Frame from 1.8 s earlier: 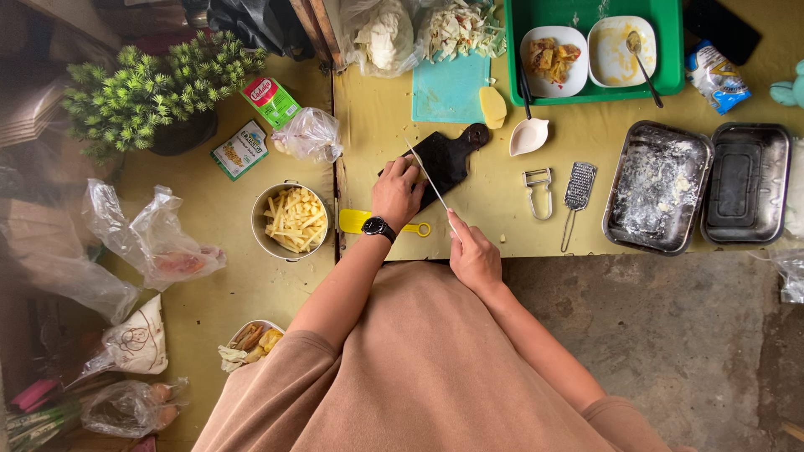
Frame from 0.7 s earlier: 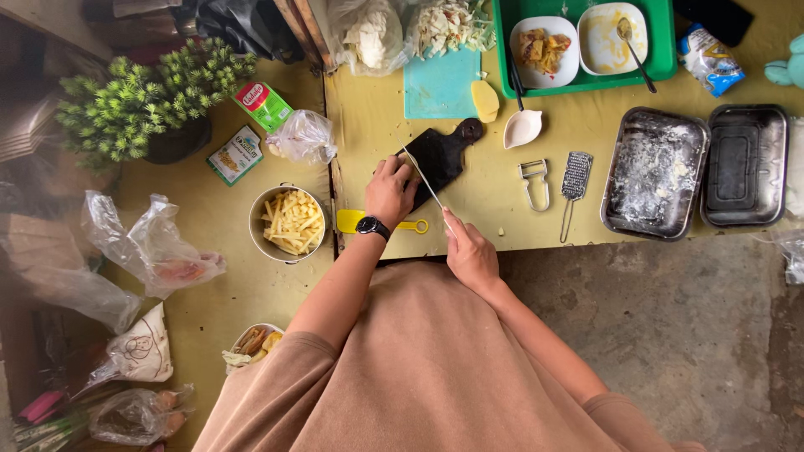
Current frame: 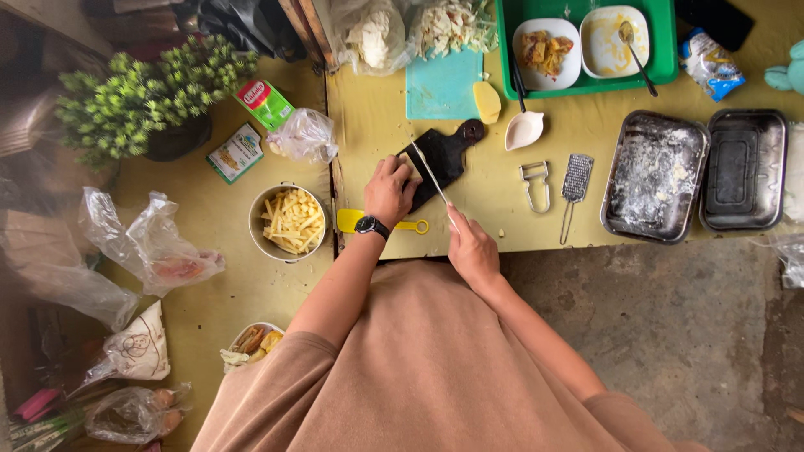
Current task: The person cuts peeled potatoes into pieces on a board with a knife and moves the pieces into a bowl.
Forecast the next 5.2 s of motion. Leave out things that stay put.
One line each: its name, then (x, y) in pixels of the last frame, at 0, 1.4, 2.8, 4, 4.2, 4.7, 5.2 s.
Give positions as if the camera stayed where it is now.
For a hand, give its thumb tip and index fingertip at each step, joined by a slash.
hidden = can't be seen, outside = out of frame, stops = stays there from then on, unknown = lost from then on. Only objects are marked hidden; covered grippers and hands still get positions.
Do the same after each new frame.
white-handled kitchen knife: (438, 188) (431, 193) (426, 191) (431, 192) (433, 195) (430, 196) (431, 204)

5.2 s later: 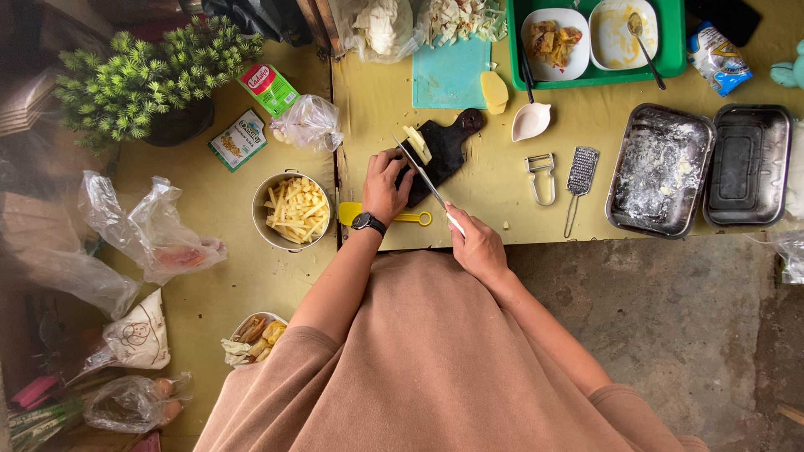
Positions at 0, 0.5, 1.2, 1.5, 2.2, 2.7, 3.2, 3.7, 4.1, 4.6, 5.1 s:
white-handled kitchen knife: (436, 195) (424, 181) (454, 170) (437, 190) (432, 198) (358, 219) (328, 225) (375, 230) (475, 203) (469, 206) (456, 191)
potato slice cut into strips: (417, 144) (417, 145) (413, 151) (409, 159) (397, 160) (300, 194) (281, 235) (300, 233) hidden hidden hidden
left hand: (411, 173)/(405, 162) (410, 172)/(408, 162) (409, 177)/(401, 164) (407, 173)/(401, 157) (409, 179)/(398, 161) (317, 202)/(296, 196) (318, 250)/(305, 234) (301, 252)/(290, 219) (399, 201)/(393, 175) (409, 154)/(408, 146) (317, 200)/(312, 194)
right hand: (452, 227)/(448, 203) (440, 212)/(434, 189) (467, 204)/(468, 182) (454, 226)/(454, 203) (449, 233)/(449, 209) (391, 247)/(374, 219) (373, 234)/(348, 231) (420, 241)/(403, 230) (489, 249)/(494, 232) (479, 247)/(481, 238) (462, 234)/(473, 234)

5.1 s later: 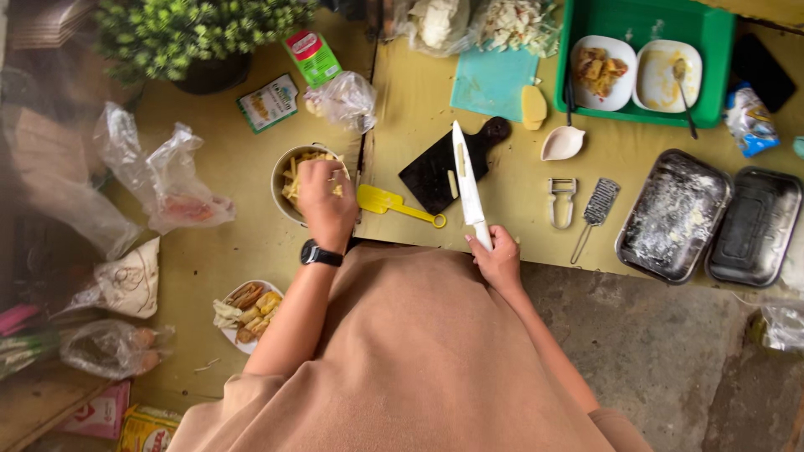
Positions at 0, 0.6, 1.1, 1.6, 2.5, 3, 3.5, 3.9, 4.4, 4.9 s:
white-handled kitchen knife: (471, 195) (458, 143) (418, 167) (395, 183) (434, 200) (512, 206) (536, 222) (508, 203) (482, 198) (468, 196)
flat peeled potato slice: (534, 103) (534, 103) (534, 103) (534, 103) (534, 103) (534, 103) (522, 103) (476, 135) (447, 174) (448, 160)
rounded peeled potato piece: (534, 123) (534, 123) (534, 123) (534, 123) (534, 123) (534, 123) (534, 105) (493, 127) (484, 135) (484, 135)
left hand: (340, 175)/(338, 168) (321, 215)/(313, 209) (393, 212)/(398, 204) (309, 208)/(290, 190) (325, 178)/(308, 163) (507, 110)/(513, 93) (510, 109)/(518, 97) (472, 142)/(463, 138) (449, 189)/(434, 170) (450, 180)/(444, 161)
right hand: (469, 237)/(479, 238) (449, 191)/(462, 192) (412, 219)/(420, 216) (402, 232)/(414, 229) (441, 241)/(457, 239) (498, 243)/(511, 247) (516, 247)/(522, 257) (506, 233)/(515, 238) (491, 232)/(497, 226) (478, 240)/(482, 211)

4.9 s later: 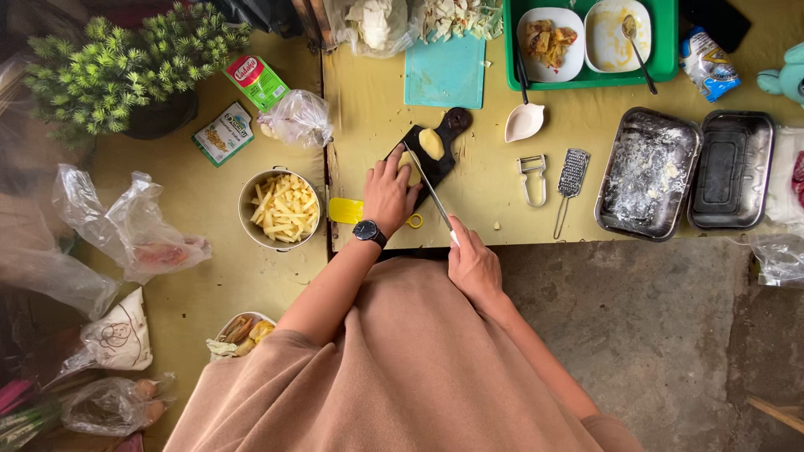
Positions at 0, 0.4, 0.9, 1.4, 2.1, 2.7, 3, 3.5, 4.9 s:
left hand: (417, 188)/(407, 171) (419, 186)/(412, 158) (420, 185)/(411, 156) (419, 184)/(410, 154) (424, 190)/(416, 159) (423, 190)/(415, 161) (422, 190)/(415, 161) (423, 191)/(415, 165) (421, 192)/(414, 168)

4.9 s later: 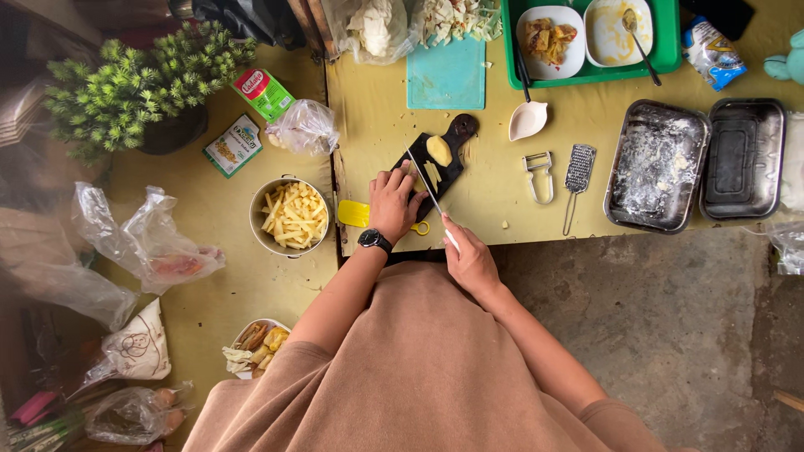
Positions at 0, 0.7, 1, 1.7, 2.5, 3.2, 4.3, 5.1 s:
white-handled kitchen knife: (435, 202) (433, 201) (432, 201) (419, 183) (416, 184) (426, 194) (430, 201) (435, 202)
right hand: (447, 241)/(445, 214) (444, 238)/(441, 212) (445, 239)/(443, 213) (434, 225)/(430, 198) (431, 221)/(426, 196) (437, 232)/(436, 206) (453, 244)/(445, 221) (446, 239)/(445, 214)

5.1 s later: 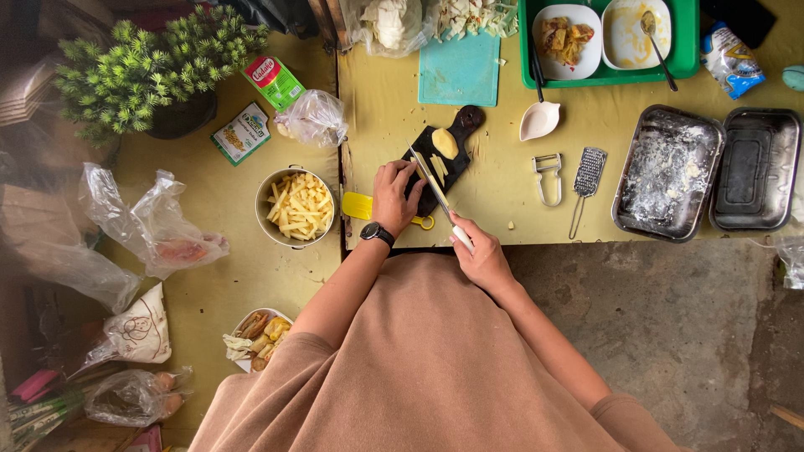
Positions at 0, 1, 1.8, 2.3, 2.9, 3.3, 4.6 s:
white-handled kitchen knife: (442, 200) (441, 202) (436, 196) (434, 195) (467, 216) (470, 219) (461, 195)
left hand: (422, 181)/(415, 163) (421, 180)/(414, 165) (420, 180)/(414, 165) (419, 178)/(412, 161) (404, 178)/(408, 146) (410, 179)/(424, 153) (423, 189)/(419, 164)
right hand: (453, 238)/(452, 213) (450, 236)/(449, 211) (445, 232)/(444, 211) (442, 230)/(441, 206) (476, 257)/(478, 230) (478, 260)/(479, 231) (486, 229)/(473, 205)

